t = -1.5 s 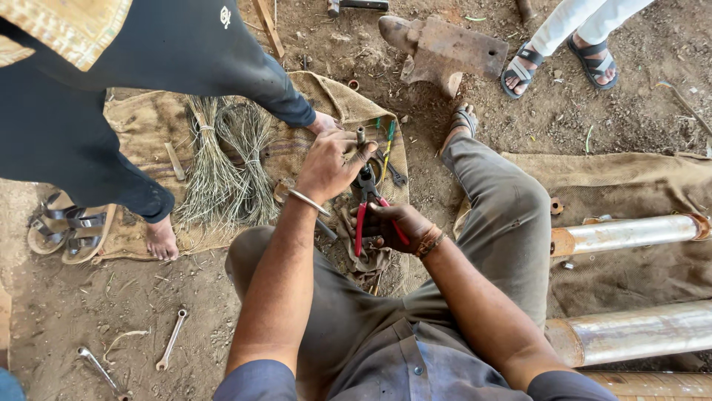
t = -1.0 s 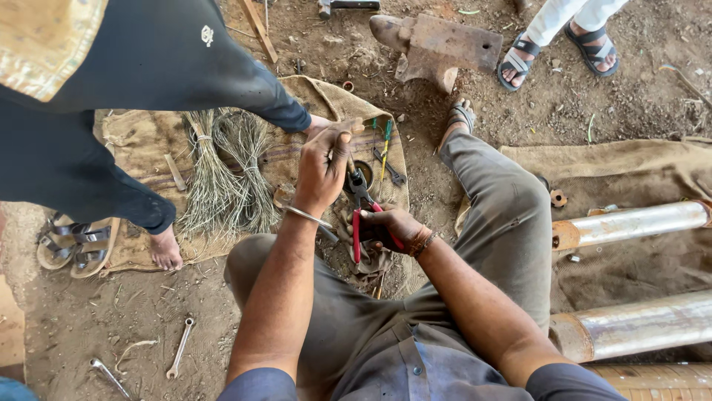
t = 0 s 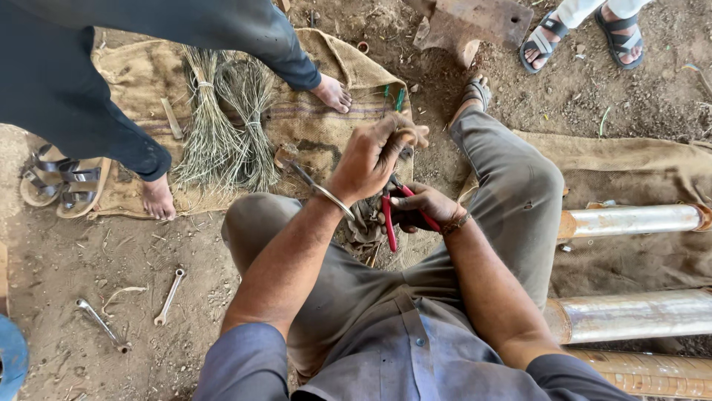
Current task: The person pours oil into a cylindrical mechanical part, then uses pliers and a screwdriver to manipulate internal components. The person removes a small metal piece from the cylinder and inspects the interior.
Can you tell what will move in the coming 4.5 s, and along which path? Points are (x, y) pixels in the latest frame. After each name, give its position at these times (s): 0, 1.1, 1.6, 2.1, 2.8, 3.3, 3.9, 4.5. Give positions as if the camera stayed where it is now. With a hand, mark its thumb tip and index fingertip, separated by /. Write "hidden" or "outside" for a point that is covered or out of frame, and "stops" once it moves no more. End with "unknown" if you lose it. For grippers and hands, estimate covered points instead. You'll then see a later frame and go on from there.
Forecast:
red-handled pliers: (395, 198) (388, 182) (385, 179) (383, 172) (418, 181) (371, 190) (375, 187) (389, 202)
left hand: (413, 128)/(419, 129) (402, 116)/(404, 118) (391, 109)/(395, 106) (386, 113)/(390, 112) (387, 114)/(394, 111) (378, 107)/(395, 109) (385, 114)/(401, 107) (376, 113)/(393, 102)
right hand: (394, 197)/(386, 201) (390, 206)/(408, 175) (397, 199)/(407, 177) (389, 187)/(399, 172) (413, 188)/(402, 186) (379, 214)/(358, 196) (379, 209)/(361, 189) (394, 229)/(369, 208)

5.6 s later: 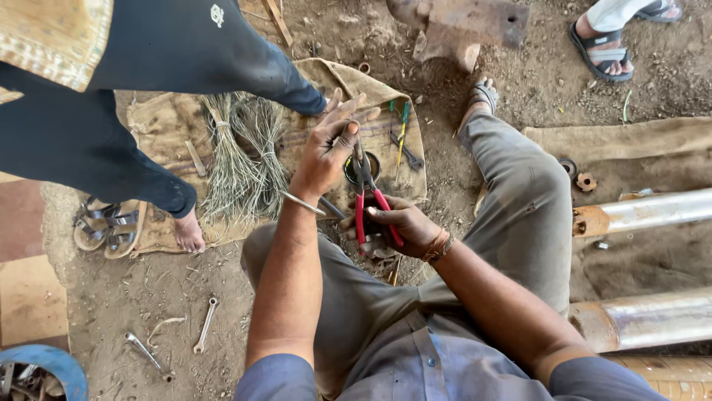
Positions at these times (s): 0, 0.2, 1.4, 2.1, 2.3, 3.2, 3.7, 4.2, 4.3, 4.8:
red-handled pliers: (366, 192) (367, 199) (372, 197) (372, 199) (373, 197) (370, 204) (362, 198) (373, 209) (375, 208) (364, 197)
left hand: (354, 131)/(374, 119) (353, 129)/(373, 119) (366, 128)/(382, 121) (368, 131)/(381, 126) (368, 133)/(383, 123) (359, 129)/(375, 122) (365, 132)/(378, 133) (365, 131)/(378, 122) stops
right hand: (373, 212)/(352, 205) (371, 214)/(351, 211) (397, 237)/(365, 203) (387, 235)/(362, 203) (387, 235)/(362, 204) (363, 226)/(363, 223) (365, 210)/(352, 205) (371, 211)/(358, 210) (372, 209)/(356, 207) (364, 199)/(351, 195)

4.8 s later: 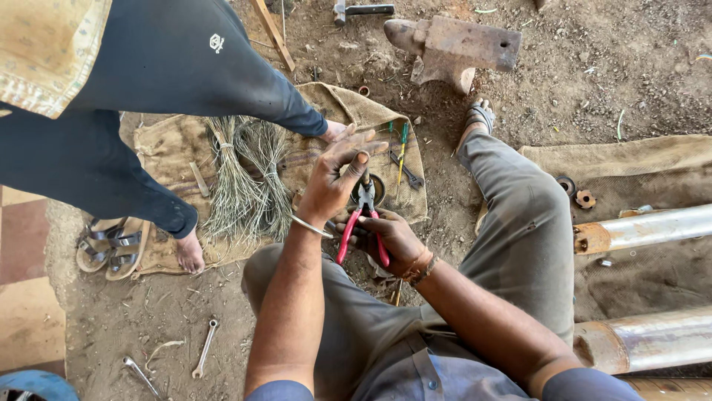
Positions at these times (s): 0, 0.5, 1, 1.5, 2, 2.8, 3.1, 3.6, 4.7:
red-handled pliers: (364, 214) (366, 206) (369, 219) (369, 216) (377, 227) (390, 238) (431, 161) (469, 175) (432, 209)
cylindrical pump stack with shaft: (368, 190) (372, 186) (370, 190) (365, 191) (373, 199) (368, 189) (371, 196) (396, 197) (376, 186)
small dark metal sleeve: (366, 178) (369, 164) (365, 169) (357, 156) (374, 164) (370, 132) (377, 143) (458, 158) hidden
left hand: (367, 154)/(380, 142) (365, 157)/(378, 143) (371, 159)/(379, 143) (370, 168)/(362, 150) (384, 173)/(379, 156) (382, 147)/(377, 128) (385, 153)/(379, 129) (378, 152)/(375, 123) (370, 142)/(365, 124)
right hand: (364, 217)/(352, 212) (365, 218)/(353, 207) (366, 218)/(356, 218) (367, 219)/(358, 220) (375, 227)/(364, 223) (392, 238)/(378, 229) (402, 172)/(403, 156) (454, 175)/(448, 176) (437, 215)/(428, 211)

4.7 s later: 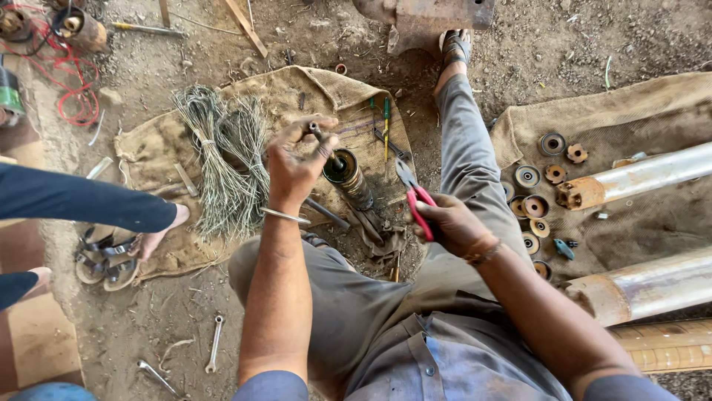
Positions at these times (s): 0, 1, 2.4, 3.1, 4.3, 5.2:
red-handled pliers: (415, 195) (391, 169) (373, 111) (615, 216) (390, 195) (382, 192)
round metal diffuser cup: (340, 167) (344, 155) (358, 141) (586, 210) stops
left hand: (335, 137)/(327, 120) (359, 178)/(334, 148) (339, 157)/(303, 109) (352, 196)/(332, 160) (352, 190)/(336, 170) (353, 192)/(340, 170)
right hand: (421, 201)/(412, 197) (381, 196)/(388, 181) (345, 140)/(364, 121) (587, 206)/(606, 218) (390, 201)/(386, 200) (385, 189)/(379, 189)

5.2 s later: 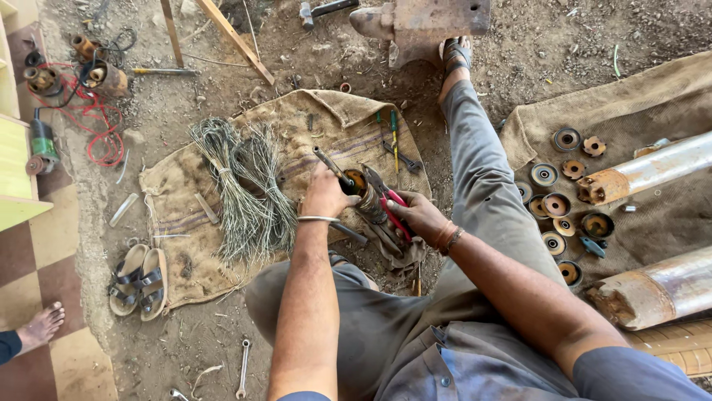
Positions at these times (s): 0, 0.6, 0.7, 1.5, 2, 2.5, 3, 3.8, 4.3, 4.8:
red-handled pliers: (387, 199) (408, 238) (406, 236) (389, 201) stops
cylindrical pump stack with shaft: (358, 192) (362, 195) (361, 194) (359, 178) (363, 184) (357, 189) (359, 214) (360, 203) stops
green-handled screwdriver with yellow shaft: (395, 138) (395, 138) (395, 138) (394, 133) (395, 130) (394, 156) (382, 125) (507, 97) (510, 196) (483, 220)
green-handled screwdriver with dark shaft: (379, 123) (379, 123) (379, 123) (379, 123) (379, 123) (382, 148) (365, 154) (323, 169) (336, 157) (333, 153)
left hand: (358, 202)/(344, 180) (363, 202)/(350, 185) (364, 202)/(351, 183) (349, 195)/(349, 166) (351, 200)/(353, 170) (340, 187)/(349, 173) (338, 175)/(321, 150) (336, 173)/(336, 158) (332, 167)/(323, 153) (333, 167)/(321, 154)
right hand: (389, 197)/(384, 197) (404, 234)/(404, 243) (404, 232)/(403, 240) (396, 168)/(408, 166) (387, 162)/(397, 166) (401, 174)/(402, 185) (402, 167)/(406, 178) (465, 159)/(456, 157) (555, 195)/(542, 173) (446, 213)/(432, 194)

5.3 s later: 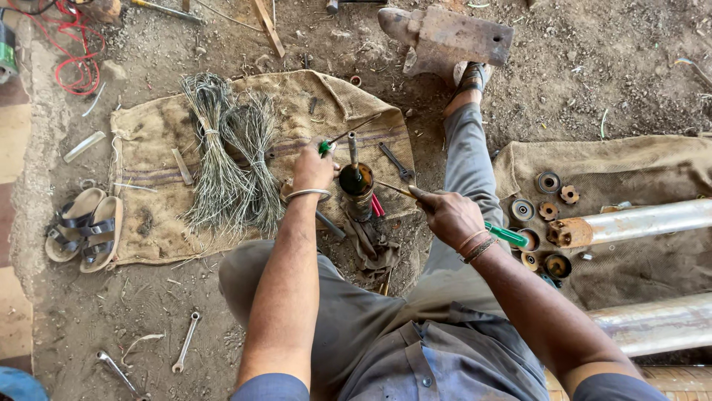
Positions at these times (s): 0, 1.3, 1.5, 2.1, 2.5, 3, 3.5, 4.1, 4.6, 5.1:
green-handled screwdriver with yellow shaft: (456, 215) (431, 205) (434, 208) (449, 202) (435, 204) (432, 207) (432, 207) (431, 204) (431, 208) (438, 203)
green-handled screwdriver with dark shaft: (337, 139) (306, 161) (304, 169) (322, 161) (260, 196) (272, 178) (279, 192) stops
left hand: (332, 152)/(325, 139) (312, 161)/(309, 150) (318, 165)/(321, 149) (308, 173)/(305, 170) (242, 198)/(230, 201) (268, 189)/(262, 184) (270, 196)/(273, 192) (276, 192)/(274, 190) (273, 193)/(276, 188) (280, 197)/(280, 193)
right hand: (418, 203)/(410, 190) (404, 206)/(398, 200) (403, 211)/(399, 209) (422, 199)/(407, 185) (408, 201)/(401, 191) (408, 204)/(402, 195) (409, 201)/(403, 193) (407, 201)/(401, 192) (408, 203)/(401, 192) (413, 203)/(403, 190)

